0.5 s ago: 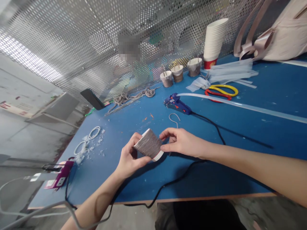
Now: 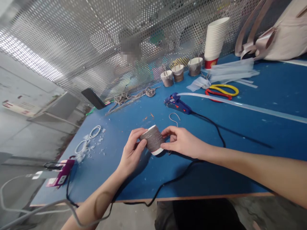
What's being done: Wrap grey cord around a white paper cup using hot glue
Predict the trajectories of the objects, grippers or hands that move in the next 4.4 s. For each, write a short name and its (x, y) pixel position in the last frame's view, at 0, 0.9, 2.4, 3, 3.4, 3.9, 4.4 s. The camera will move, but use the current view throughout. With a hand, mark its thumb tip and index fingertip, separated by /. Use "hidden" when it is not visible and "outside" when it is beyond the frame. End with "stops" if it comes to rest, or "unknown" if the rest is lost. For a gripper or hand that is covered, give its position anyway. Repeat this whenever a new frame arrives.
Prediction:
cord-wrapped white paper cup: (153, 140) (152, 140) (153, 139) (149, 138) (147, 137) (148, 139) (151, 141)
left hand: (145, 140)/(148, 133) (152, 151)/(146, 136) (156, 150)/(149, 139) (154, 148)/(144, 141) (152, 147)/(141, 141) (152, 148)/(144, 139) (156, 150)/(147, 143)
right hand: (160, 147)/(161, 138) (164, 147)/(163, 145) (163, 148)/(166, 150) (162, 145)/(163, 149) (162, 161)/(158, 162) (164, 145)/(160, 149) (162, 148)/(164, 153)

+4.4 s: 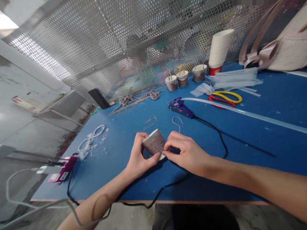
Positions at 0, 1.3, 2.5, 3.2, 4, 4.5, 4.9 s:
cord-wrapped white paper cup: (154, 143) (157, 145) (164, 128) (159, 128) (146, 121) (147, 121) (150, 122)
grey cord: (179, 127) (179, 127) hidden (172, 119) (160, 160) (164, 157) (167, 158)
left hand: (158, 152)/(150, 145) (151, 154)/(152, 138) (167, 139)/(162, 125) (163, 140)/(156, 131) (151, 125)/(145, 124) (154, 126)/(146, 125) (157, 128)/(150, 125)
right hand: (165, 150)/(166, 155) (160, 162)/(160, 128) (172, 135)/(164, 117) (171, 134)/(168, 133) (193, 207)/(191, 201) (180, 110)/(181, 106) (177, 110)/(181, 113)

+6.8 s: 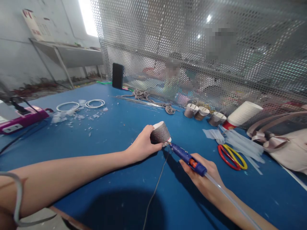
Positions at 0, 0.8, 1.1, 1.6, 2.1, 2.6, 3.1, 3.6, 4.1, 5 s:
cord-wrapped white paper cup: (161, 133) (162, 135) (163, 135) (164, 136) (164, 136) (163, 135) (163, 133) (163, 134) (169, 141) (167, 146)
blue hot glue gun: (189, 159) (194, 157) (197, 155) (199, 155) (191, 161) (198, 153) (206, 145) (193, 142) (196, 145) (196, 145)
grey cord: (156, 185) (156, 186) (156, 186) (156, 186) (156, 187) (156, 186) (155, 187) (154, 190) (150, 203) (178, 211)
left hand: (164, 143)/(156, 137) (163, 146)/(157, 138) (164, 146)/(158, 138) (164, 148)/(159, 138) (165, 147)/(159, 139) (165, 148)/(160, 138) (164, 145)/(159, 135) (164, 147)/(159, 137) (167, 154)/(162, 145) (169, 160)/(162, 151)
right hand: (182, 162)/(185, 165) (187, 161)/(191, 170) (187, 158)/(195, 169) (191, 157)/(198, 168) (183, 164)/(190, 174) (191, 155)/(201, 169) (200, 146)/(195, 155) (195, 149)/(194, 146) (176, 165)/(177, 153) (177, 160)/(175, 166)

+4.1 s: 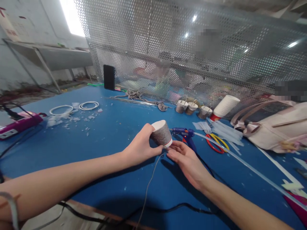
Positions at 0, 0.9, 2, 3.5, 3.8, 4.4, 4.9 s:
cord-wrapped white paper cup: (162, 134) (161, 139) (161, 140) (161, 141) (162, 141) (164, 139) (162, 138)
grey cord: (148, 185) (172, 188) (173, 188) (174, 186) (175, 186) (173, 190) (172, 191)
left hand: (161, 145)/(156, 138) (163, 150)/(157, 143) (164, 150)/(154, 144) (162, 149)/(155, 143) (160, 146)/(157, 142) (162, 149)/(161, 130) (161, 149)/(161, 130)
right hand: (168, 152)/(170, 144) (170, 149)/(168, 154) (170, 149)/(170, 155) (170, 146)/(173, 150) (170, 146)/(168, 141) (166, 149)/(170, 141) (169, 151)/(172, 149)

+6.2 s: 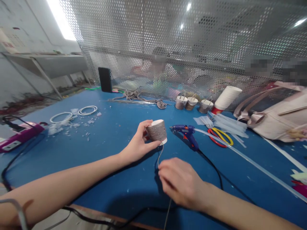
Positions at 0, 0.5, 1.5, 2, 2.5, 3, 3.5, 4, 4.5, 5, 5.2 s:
cord-wrapped white paper cup: (158, 132) (156, 130) (150, 125) (150, 125) (150, 125) (150, 125) stops
blue hot glue gun: (186, 133) (186, 133) (178, 141) (175, 145) (173, 147) (177, 143) (178, 143) (174, 147) (177, 142) (180, 140) (184, 137)
grey cord: (159, 160) (165, 186) (160, 178) (160, 177) stops
left hand: (160, 142)/(153, 126) (158, 138)/(152, 126) (152, 136)/(144, 122) (152, 136)/(145, 122) (152, 136)/(145, 122) (151, 136)/(145, 121) (151, 134)/(144, 120) (151, 136)/(143, 121) (151, 135)/(144, 120) (150, 134)/(143, 121) (149, 133)/(141, 121)
right hand: (163, 179)/(156, 184) (194, 146)/(195, 154) (173, 144)/(175, 151) (169, 148)/(171, 156) (169, 149)/(171, 156) (171, 146)/(173, 154) (171, 145)/(177, 155) (167, 150)/(172, 160) (171, 144)/(179, 155) (174, 143)/(175, 151) (177, 140)/(179, 154)

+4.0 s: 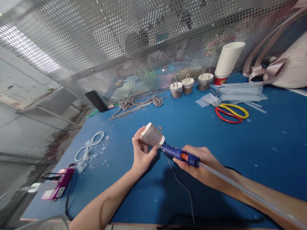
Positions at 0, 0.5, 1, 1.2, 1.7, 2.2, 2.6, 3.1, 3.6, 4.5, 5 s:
blue hot glue gun: (181, 155) (183, 148) (185, 143) (187, 140) (186, 142) (186, 144) (185, 143) (181, 152) (182, 153) (185, 143) (189, 133)
left hand: (158, 146)/(144, 135) (157, 146)/(145, 134) (155, 146)/(144, 134) (154, 145)/(143, 135) (155, 146)/(145, 135) (155, 147)/(145, 134) (156, 147)/(145, 134) (158, 146)/(147, 134) (158, 145)/(146, 132) (154, 146)/(144, 136) (152, 144)/(142, 133)
right hand: (176, 159)/(184, 165) (178, 151)/(189, 159) (180, 148)/(185, 154) (182, 145)/(188, 157) (180, 148)/(190, 160) (180, 149)/(183, 154) (180, 150)/(182, 156) (177, 158)/(184, 164) (178, 157)/(182, 161) (181, 148)/(181, 154) (182, 138)/(189, 149)

